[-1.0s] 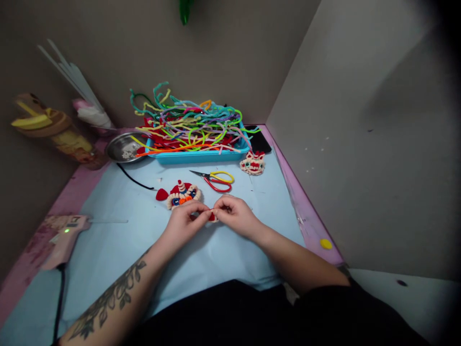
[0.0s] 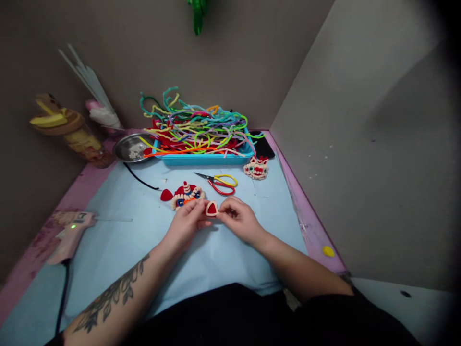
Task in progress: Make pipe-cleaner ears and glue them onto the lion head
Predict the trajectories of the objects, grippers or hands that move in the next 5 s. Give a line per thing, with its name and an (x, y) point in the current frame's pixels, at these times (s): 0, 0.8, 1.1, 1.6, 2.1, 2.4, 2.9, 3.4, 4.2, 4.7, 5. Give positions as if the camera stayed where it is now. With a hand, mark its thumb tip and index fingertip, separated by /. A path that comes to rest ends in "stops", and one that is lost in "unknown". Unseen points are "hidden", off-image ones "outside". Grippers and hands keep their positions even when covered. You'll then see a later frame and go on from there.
red pipe-cleaner ear piece: (212, 209) (212, 210) (212, 209) (207, 203) (214, 213) (218, 215) (218, 213) (214, 213) (211, 216) (212, 216) (226, 207)
cream pipe-cleaner ear outline: (212, 209) (211, 211) (212, 210) (222, 201) (212, 229) stops
left hand: (209, 201)/(212, 206) (210, 207)/(209, 201) (211, 209)/(210, 201) (205, 206)/(200, 193) (214, 217)/(212, 201) (217, 212)/(215, 206) (219, 215)/(213, 209) (214, 216)/(210, 212) (216, 218)/(212, 218) (220, 220)/(213, 218) (210, 215)/(209, 212)
right hand: (217, 214)/(221, 216) (217, 214)/(220, 213) (219, 212)/(223, 214) (226, 204)/(231, 205) (219, 212)/(222, 213) (220, 212)/(222, 215) (218, 210)/(220, 210) (220, 209)/(223, 212) (219, 210)/(220, 214) (219, 211)/(219, 216) (228, 201)/(229, 206)

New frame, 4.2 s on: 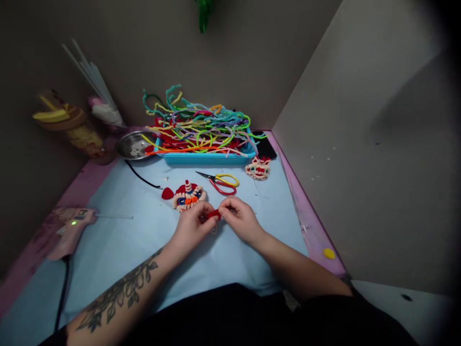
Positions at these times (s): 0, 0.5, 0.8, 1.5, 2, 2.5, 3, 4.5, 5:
red pipe-cleaner ear piece: (212, 215) (214, 216) (228, 207) (213, 218) stops
cream pipe-cleaner ear outline: (214, 230) (214, 230) (214, 230) (202, 210) (199, 208) (212, 219) (214, 211) (213, 218) (215, 213)
left hand: (218, 218)/(213, 217) (222, 219)/(215, 217) (212, 215)/(211, 211) (201, 209)/(195, 212) (197, 205)/(197, 207) (205, 211)/(210, 207) (213, 215)/(210, 221) (216, 212)/(209, 220) (221, 214)/(215, 221)
right hand: (221, 209)/(221, 213) (221, 211)/(221, 216) (230, 201)/(231, 206) (218, 212)/(216, 217) (217, 203)/(214, 203) (219, 217)/(221, 220) (217, 213)/(222, 217) (215, 209)/(218, 215) (218, 204)/(220, 208)

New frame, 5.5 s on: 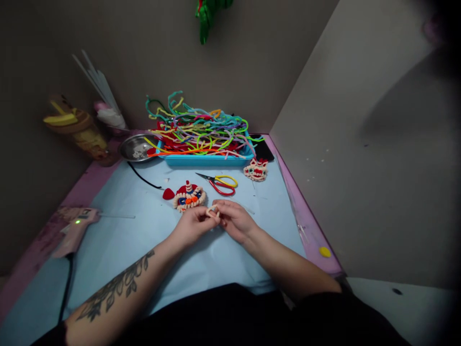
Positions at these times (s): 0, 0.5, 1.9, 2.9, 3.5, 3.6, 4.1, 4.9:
cream pipe-cleaner ear outline: (213, 214) (214, 214) (216, 205) (214, 206) (210, 217) (210, 218) (209, 213) (206, 213)
left hand: (222, 218)/(218, 223) (221, 222)/(215, 226) (213, 206)/(209, 212) (212, 210)/(210, 218) (208, 207)/(206, 216) (208, 207)/(205, 217) (217, 216)/(214, 220) (211, 214)/(212, 218)
right hand: (216, 206)/(217, 210) (218, 209)/(212, 207) (221, 200)/(216, 200) (227, 206)/(222, 208) (222, 213)/(217, 216) (222, 215)/(216, 218) (221, 212)/(216, 213) (217, 215)/(212, 213)

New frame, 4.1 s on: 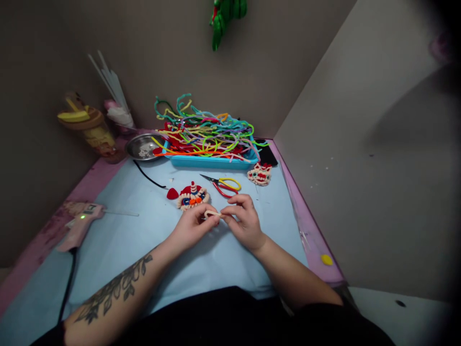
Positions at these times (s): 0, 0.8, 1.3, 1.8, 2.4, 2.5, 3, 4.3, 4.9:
left hand: (221, 217)/(218, 221) (215, 215)/(216, 219) (216, 216)/(213, 216) (215, 214)/(213, 214) (217, 215)/(215, 211) (217, 214)/(215, 214) (218, 215)/(216, 217) (216, 209)/(217, 213) (215, 208)/(216, 210)

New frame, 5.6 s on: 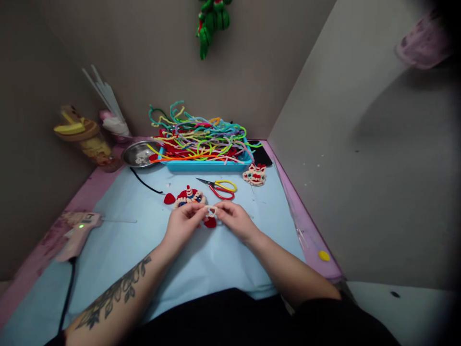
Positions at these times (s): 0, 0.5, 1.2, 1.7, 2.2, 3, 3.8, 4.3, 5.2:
cream pipe-cleaner ear outline: (211, 211) (210, 214) (208, 221) (208, 223) (208, 218) (208, 217) (208, 218) (209, 218) (212, 220)
left hand: (208, 210)/(208, 210) (210, 212)/(208, 212) (208, 218)/(206, 220) (209, 222)/(202, 224) (209, 219)/(203, 222) (204, 221)/(206, 220) (204, 223)/(206, 222) (204, 222)/(207, 220) (208, 226)/(210, 226)
right hand: (213, 212)/(214, 215) (213, 216)/(215, 217) (210, 221)/(214, 222) (208, 225)/(213, 226) (210, 219)/(214, 220) (210, 221)/(215, 224) (208, 225)/(215, 227) (209, 222)/(215, 225) (215, 216)/(214, 215)

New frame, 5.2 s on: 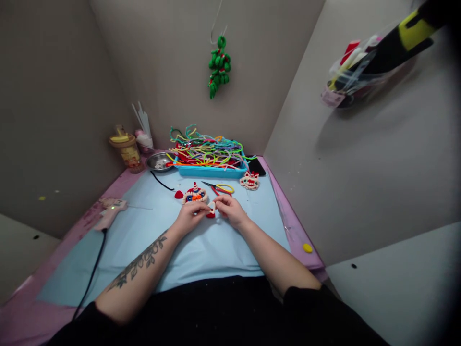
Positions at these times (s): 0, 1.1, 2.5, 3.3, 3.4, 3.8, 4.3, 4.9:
right hand: (215, 202)/(214, 204) (214, 204)/(215, 207) (210, 213)/(213, 215) (212, 204)/(215, 208) (213, 205)/(215, 208) (213, 203)/(213, 207) (211, 204)/(212, 207) (207, 209)/(211, 212)

